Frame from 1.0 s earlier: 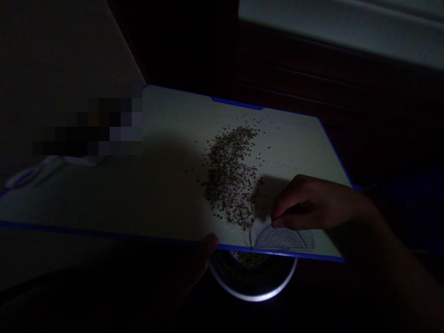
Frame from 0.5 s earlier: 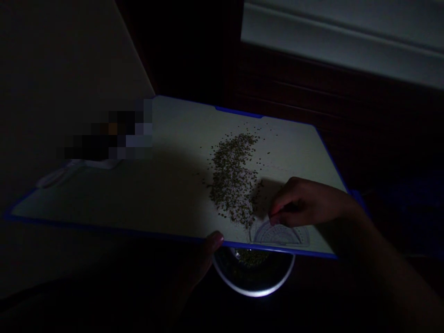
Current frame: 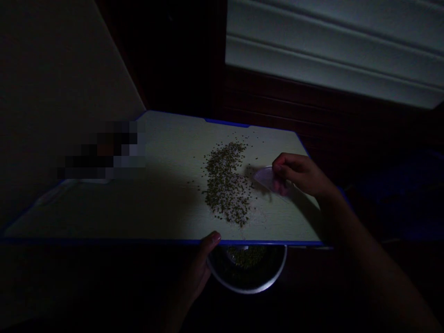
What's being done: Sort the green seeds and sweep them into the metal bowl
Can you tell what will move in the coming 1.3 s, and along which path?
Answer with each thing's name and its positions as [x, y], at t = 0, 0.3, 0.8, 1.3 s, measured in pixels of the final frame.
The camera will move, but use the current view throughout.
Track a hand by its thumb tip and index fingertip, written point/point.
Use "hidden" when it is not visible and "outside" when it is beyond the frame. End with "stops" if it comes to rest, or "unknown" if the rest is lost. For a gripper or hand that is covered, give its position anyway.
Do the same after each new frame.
clear plastic protractor: [272, 180] [287, 192] [241, 241] [270, 215]
left hand: [219, 231]/[224, 230] [211, 230]/[217, 225] [213, 231]/[220, 231] [212, 230]/[217, 224]
right hand: [274, 169]/[277, 177] [294, 189]/[290, 187] [245, 256]/[237, 240] [282, 220]/[274, 209]

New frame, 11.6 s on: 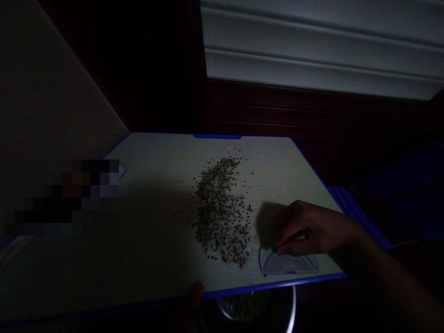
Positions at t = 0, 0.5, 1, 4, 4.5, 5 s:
clear plastic protractor: [287, 260] [285, 264] [279, 294] [284, 244] [294, 249] [287, 255]
right hand: [280, 260]/[276, 260] [282, 265]/[278, 264] [271, 295]/[275, 298] [279, 244]/[277, 247] [285, 243]/[281, 248] [277, 251]/[277, 254]

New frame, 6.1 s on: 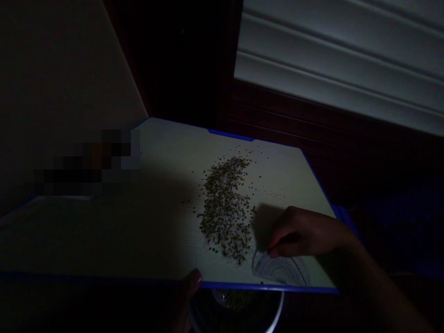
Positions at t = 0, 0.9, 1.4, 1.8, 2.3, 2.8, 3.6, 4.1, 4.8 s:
clear plastic protractor: [280, 268] [278, 233] [279, 223] [273, 202] [278, 238] [267, 264] [276, 226] [281, 206] [282, 212]
left hand: [193, 269]/[181, 256] [191, 269]/[184, 249] [198, 267]/[202, 263] [197, 260]/[204, 252] [201, 260]/[202, 243] [198, 258]/[200, 246] [194, 262]/[194, 251] [195, 261]/[195, 250] [199, 258]/[202, 243]
right hand: [275, 261]/[270, 259] [275, 217]/[275, 221] [273, 204]/[279, 211] [279, 187]/[276, 191] [288, 253]/[284, 224] [279, 280]/[269, 257] [285, 243]/[280, 222] [288, 219]/[285, 201] [287, 224]/[284, 206]

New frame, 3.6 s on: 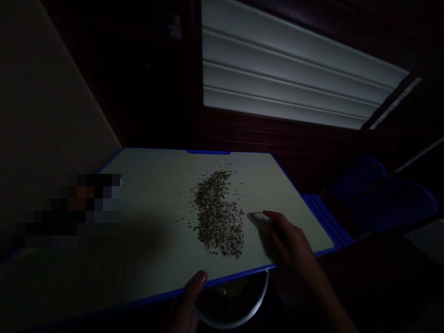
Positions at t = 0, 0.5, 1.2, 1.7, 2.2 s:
clear plastic protractor: [260, 220] [261, 203] [263, 208] [258, 209] [255, 205]
left hand: [197, 273]/[194, 266] [198, 273]/[196, 265] [201, 268]/[201, 256] [201, 269]/[200, 259] [202, 269]/[199, 262]
right hand: [269, 231]/[263, 216] [268, 212]/[263, 198] [268, 216]/[264, 203] [265, 219]/[260, 205] [263, 215]/[257, 200]

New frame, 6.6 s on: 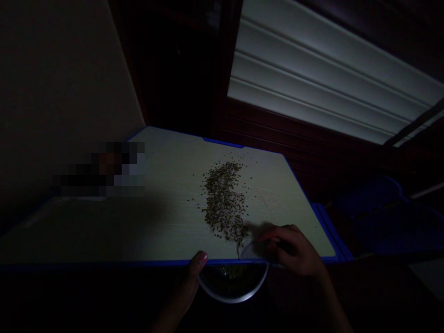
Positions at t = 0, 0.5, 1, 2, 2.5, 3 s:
clear plastic protractor: [255, 252] [261, 229] [263, 232] [262, 234] [259, 240] [259, 244]
right hand: [269, 247]/[257, 244] [277, 232]/[268, 226] [276, 233]/[267, 227] [275, 236]/[264, 231] [275, 243]/[263, 240] [274, 241]/[263, 240]

